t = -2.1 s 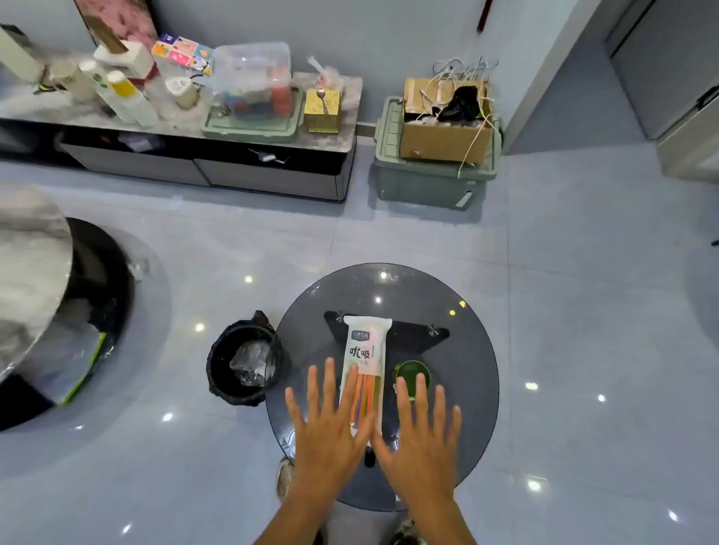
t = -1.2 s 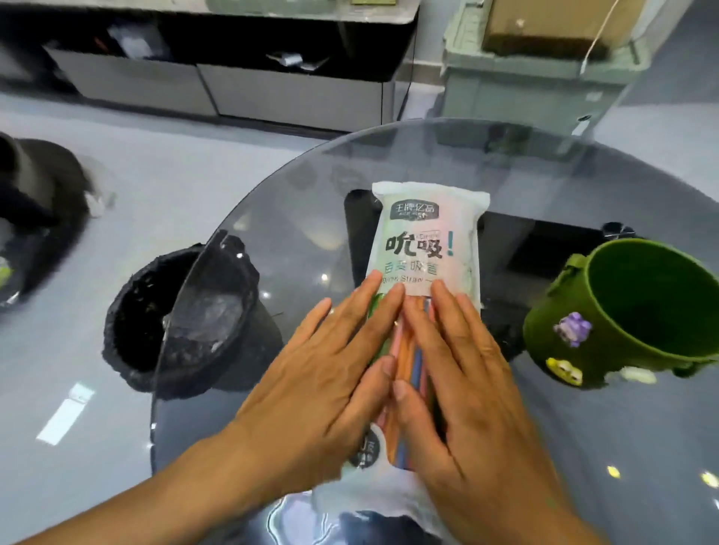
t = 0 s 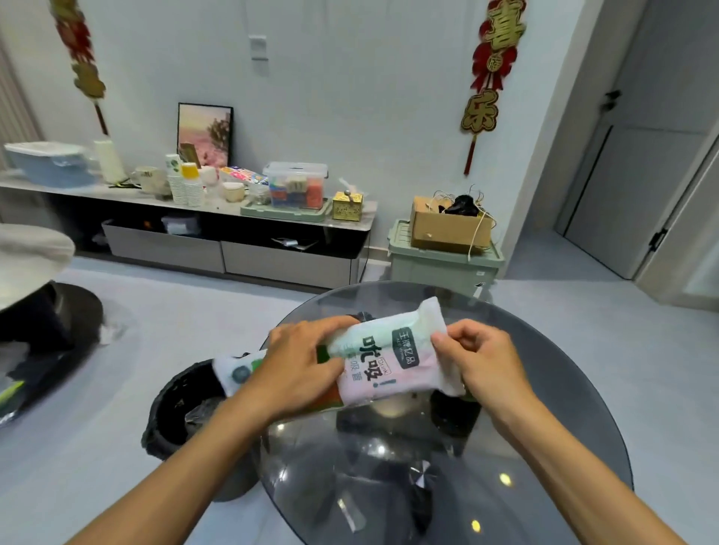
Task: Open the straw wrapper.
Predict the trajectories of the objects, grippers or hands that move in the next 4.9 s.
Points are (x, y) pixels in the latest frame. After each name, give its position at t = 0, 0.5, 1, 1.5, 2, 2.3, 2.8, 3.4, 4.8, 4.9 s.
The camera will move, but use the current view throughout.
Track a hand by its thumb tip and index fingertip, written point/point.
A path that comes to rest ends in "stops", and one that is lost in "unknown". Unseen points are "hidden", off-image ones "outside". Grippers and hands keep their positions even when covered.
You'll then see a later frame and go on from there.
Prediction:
white plastic straw packet: (337, 364) (413, 317) (411, 317) (370, 324) (405, 320) (398, 328) (392, 350) (382, 371) (336, 336) (335, 335)
left hand: (342, 354)/(354, 316) (441, 370)/(433, 353) (419, 363)/(424, 353) (422, 366)/(425, 370) (406, 346)/(403, 346) (412, 359)/(416, 356) (382, 389)/(399, 384) (363, 376)/(366, 374) (383, 367)/(350, 327) (390, 381)/(376, 333)
right hand: (439, 333)/(437, 344) (447, 346)/(437, 347) (431, 353)/(426, 354) (431, 370)/(443, 384) (436, 357)/(442, 348) (425, 362)/(428, 329) (431, 375)/(442, 395) (408, 385)/(404, 389) (460, 335)/(453, 330) (450, 353)/(443, 352)

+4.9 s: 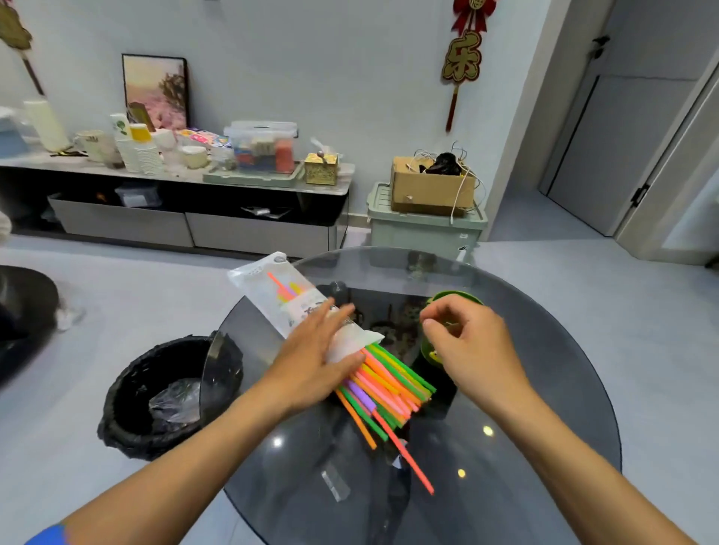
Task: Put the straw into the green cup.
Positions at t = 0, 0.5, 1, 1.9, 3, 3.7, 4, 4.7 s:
bunch of mostly green and yellow straws: (382, 356) (383, 356) (388, 352) (400, 355) (452, 321) (401, 325) (398, 338) (428, 355)
left hand: (362, 356)/(346, 303) (357, 374)/(372, 346) (358, 372)/(374, 347) (404, 344)/(398, 344) (471, 346)/(465, 281) (463, 323)/(436, 345) (440, 355)/(416, 357) (464, 377)/(496, 373)
right hand: (428, 322)/(420, 322) (375, 363)/(389, 370) (409, 375)/(419, 373) (457, 362)/(469, 351) (573, 332)/(555, 331) (493, 316)/(500, 259) (423, 337)/(428, 271) (371, 325)/(402, 339)

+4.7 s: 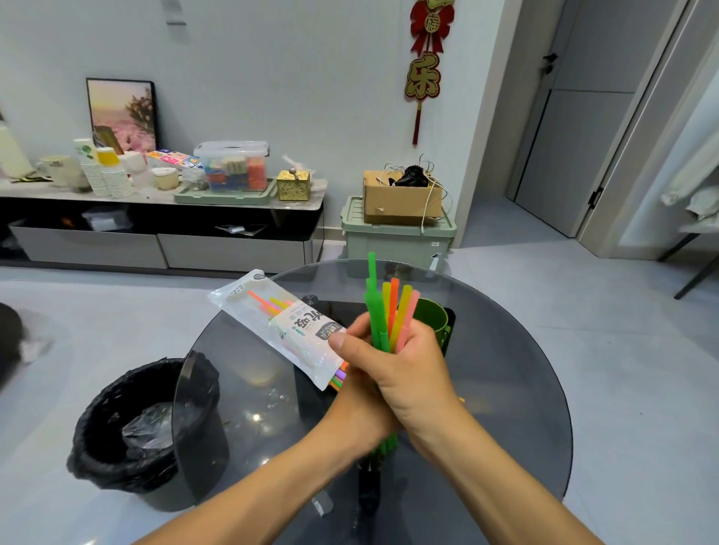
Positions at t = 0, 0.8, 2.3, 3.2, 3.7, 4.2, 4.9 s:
bunch of mostly green and yellow straws: (385, 360) (418, 362) (459, 282) stops
bunch of mostly pink straws: hidden hidden hidden (406, 355) (448, 308) (358, 359) (403, 350)
left hand: (421, 378)/(445, 371) (435, 401)/(435, 393) (365, 387)/(370, 356) (363, 384)/(363, 350) (364, 386)/(362, 353) (372, 344)/(370, 344) (399, 402)/(396, 412)
right hand: (327, 334)/(354, 346) (364, 331)/(407, 365) (423, 384)/(425, 395) (449, 370)/(472, 385) (514, 352)/(528, 376) (419, 365)/(417, 361) (357, 316)/(382, 361)

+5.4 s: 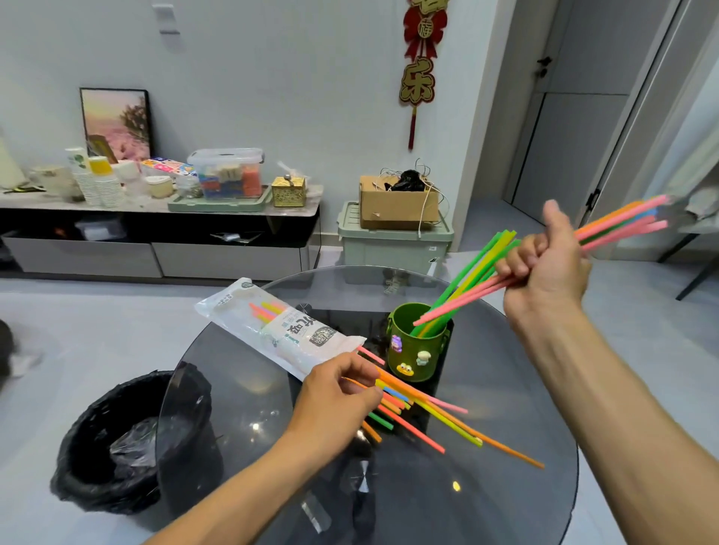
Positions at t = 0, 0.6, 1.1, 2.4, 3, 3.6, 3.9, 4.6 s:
bunch of mostly pink straws: (539, 261) (473, 282) (465, 278) (472, 280) stops
bunch of mostly orange straws: hidden hidden hidden (374, 384) (370, 371) (456, 373) (455, 343) (321, 242)
left hand: (381, 392)/(380, 380) (382, 392)/(388, 385) (376, 390)/(381, 385) (352, 424)/(351, 396) (343, 420)/(345, 386) (348, 415)/(351, 359) (353, 382)/(339, 334) (327, 280)/(298, 337)
right hand: (532, 207)/(541, 254) (458, 249)/(462, 280) (420, 277)/(436, 268) (369, 375)/(381, 382) (377, 381)/(387, 383) (481, 388)/(496, 397) (491, 381)/(509, 394) (438, 315)/(436, 306)

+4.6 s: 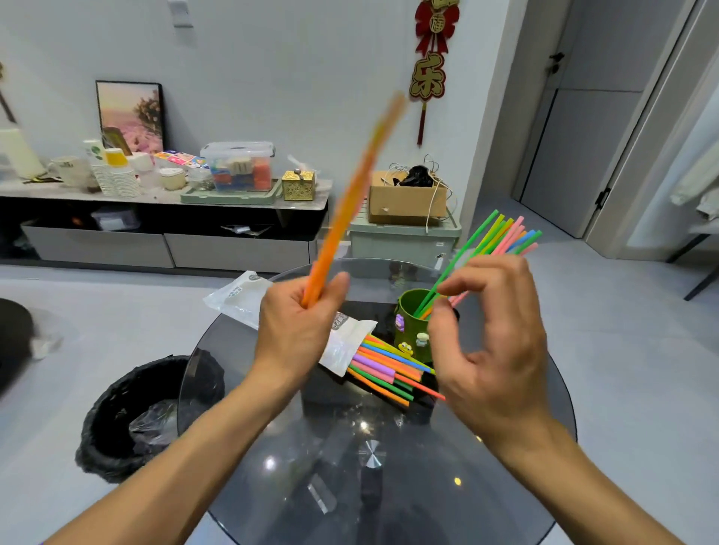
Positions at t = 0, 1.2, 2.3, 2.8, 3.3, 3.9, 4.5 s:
bunch of mostly orange straws: (337, 230) (383, 344) (459, 271) (500, 263) (514, 261) (473, 272) (479, 274)
left hand: (342, 266)/(314, 318) (422, 362)/(420, 361) (399, 362)/(386, 335) (388, 356)/(387, 342) (388, 357)/(392, 357) (387, 359)/(391, 358) (367, 395)/(376, 360)
right hand: (446, 298)/(445, 289) (341, 321)/(361, 292) (465, 251)/(443, 271) (504, 252)/(499, 253) (511, 253)/(512, 244) (484, 240)/(487, 268) (413, 361)/(421, 374)

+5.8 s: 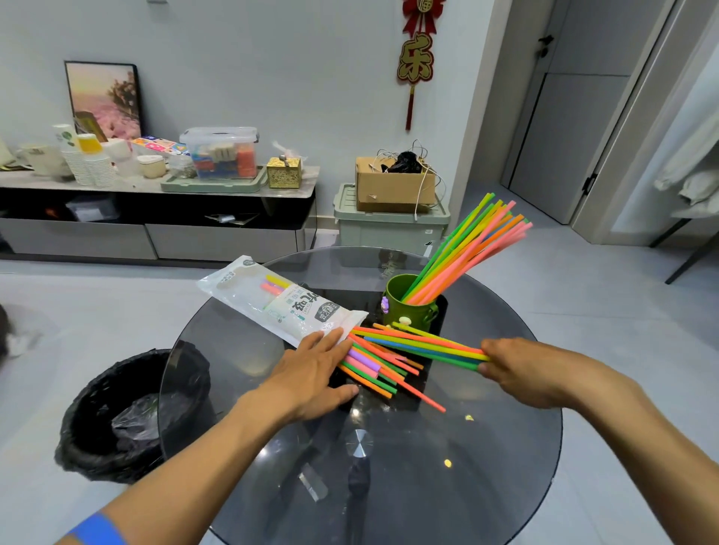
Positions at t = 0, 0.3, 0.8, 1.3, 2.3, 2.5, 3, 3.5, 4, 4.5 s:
bunch of mixed blue, green, yellow and orange straws: (433, 345) (440, 311) (441, 302) (457, 266) (317, 309) (346, 334) (358, 331) (375, 308) (494, 221) (455, 250)
left hand: (356, 385)/(351, 332) (358, 371)/(340, 314) (351, 371)/(354, 308) (403, 348)/(399, 345) (361, 309)/(336, 333) (387, 352)/(387, 352) (386, 345)/(408, 345) (393, 372)/(397, 365) (394, 359)/(390, 335) (387, 353)/(387, 338)
right hand: (478, 364)/(496, 375) (486, 343)/(506, 357) (485, 329)/(505, 342) (506, 316)/(511, 334) (387, 310)/(384, 275) (347, 322)/(361, 276) (341, 329)/(353, 276) (356, 319)/(356, 322) (464, 227)/(459, 228) (442, 246)/(447, 272)

